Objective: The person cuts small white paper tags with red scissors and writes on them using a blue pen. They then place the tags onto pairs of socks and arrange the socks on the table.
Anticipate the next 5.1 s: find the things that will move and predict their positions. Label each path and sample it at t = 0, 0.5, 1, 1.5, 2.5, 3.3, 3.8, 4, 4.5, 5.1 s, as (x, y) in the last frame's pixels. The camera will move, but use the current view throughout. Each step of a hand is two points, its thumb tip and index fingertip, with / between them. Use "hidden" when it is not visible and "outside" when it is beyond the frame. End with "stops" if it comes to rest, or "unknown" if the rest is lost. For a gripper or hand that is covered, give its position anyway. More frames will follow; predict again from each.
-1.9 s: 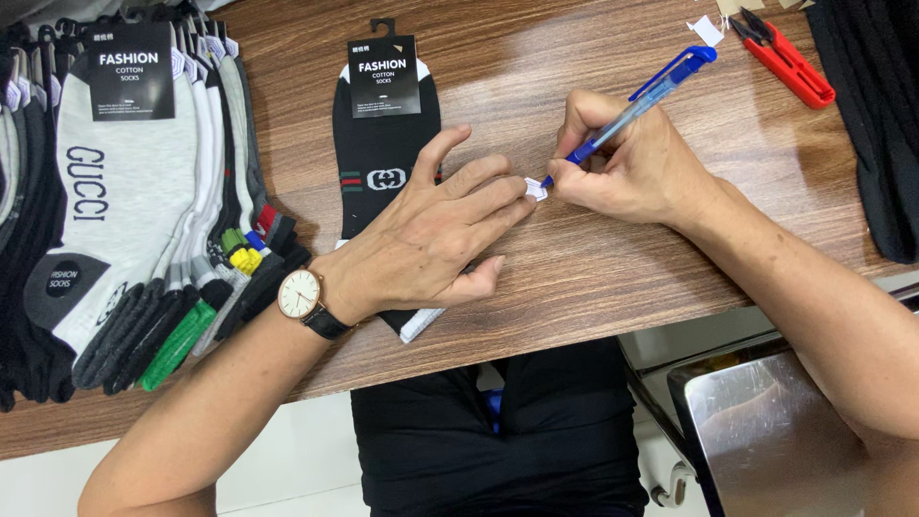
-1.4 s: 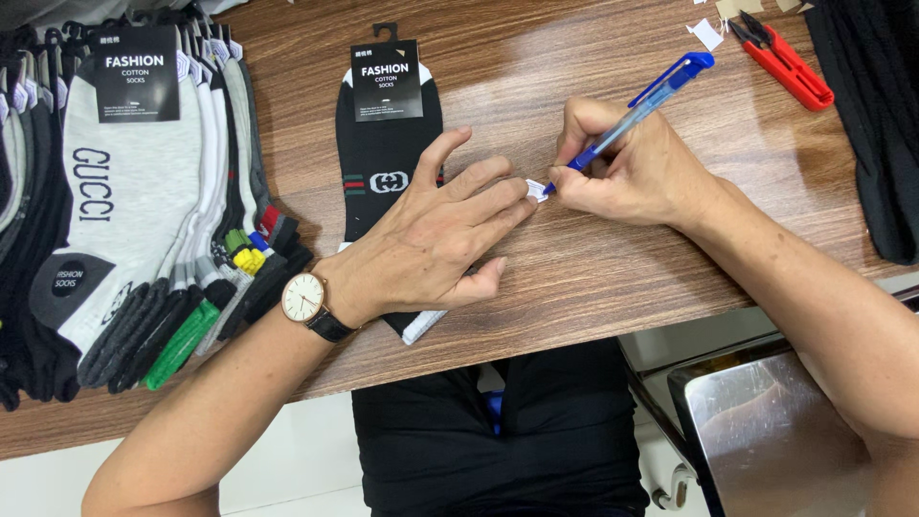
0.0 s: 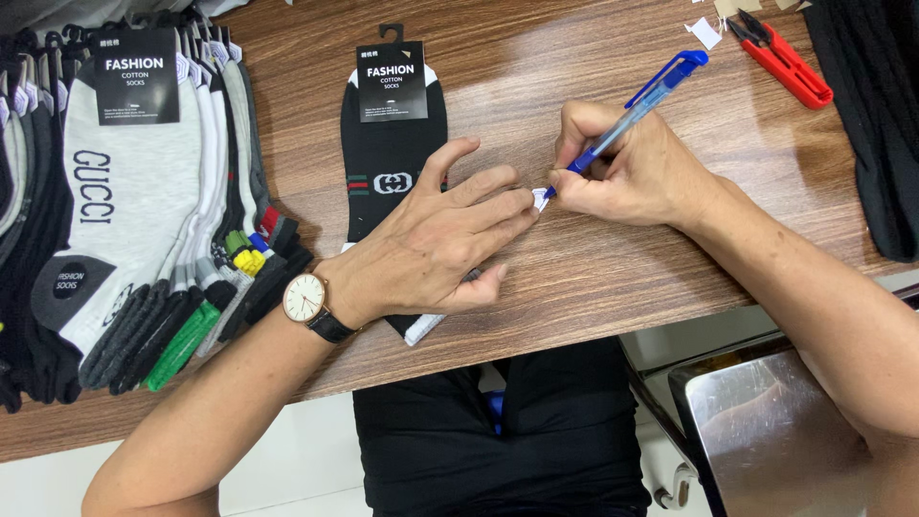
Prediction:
blue pen: (625, 122) (626, 121) (624, 127) (623, 128) (622, 129) (648, 88) (623, 120) (622, 121) stops
right hand: (552, 187)/(579, 175) (554, 185)/(578, 174) (552, 193)/(578, 181) (555, 197)/(579, 183) (557, 198)/(579, 185) (564, 142)/(581, 129) (549, 180)/(572, 166) (548, 181)/(571, 167) (544, 185)/(573, 170) (545, 191)/(572, 177)

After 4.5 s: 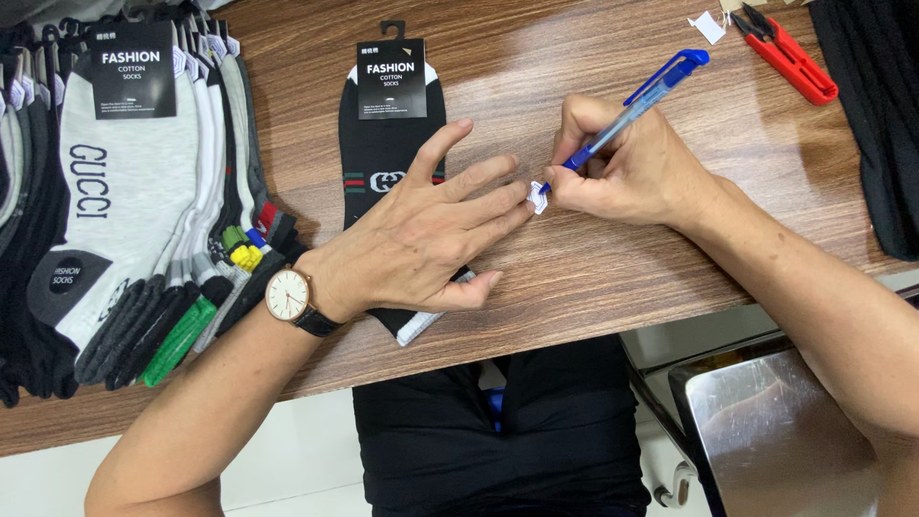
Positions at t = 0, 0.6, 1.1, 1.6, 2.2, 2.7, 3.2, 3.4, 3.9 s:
left hand: (498, 276)/(525, 210) (498, 277)/(524, 208) (496, 284)/(523, 221) (501, 285)/(525, 218) (496, 298)/(528, 237) (498, 289)/(522, 230) (499, 296)/(527, 235) (501, 297)/(530, 232) unknown

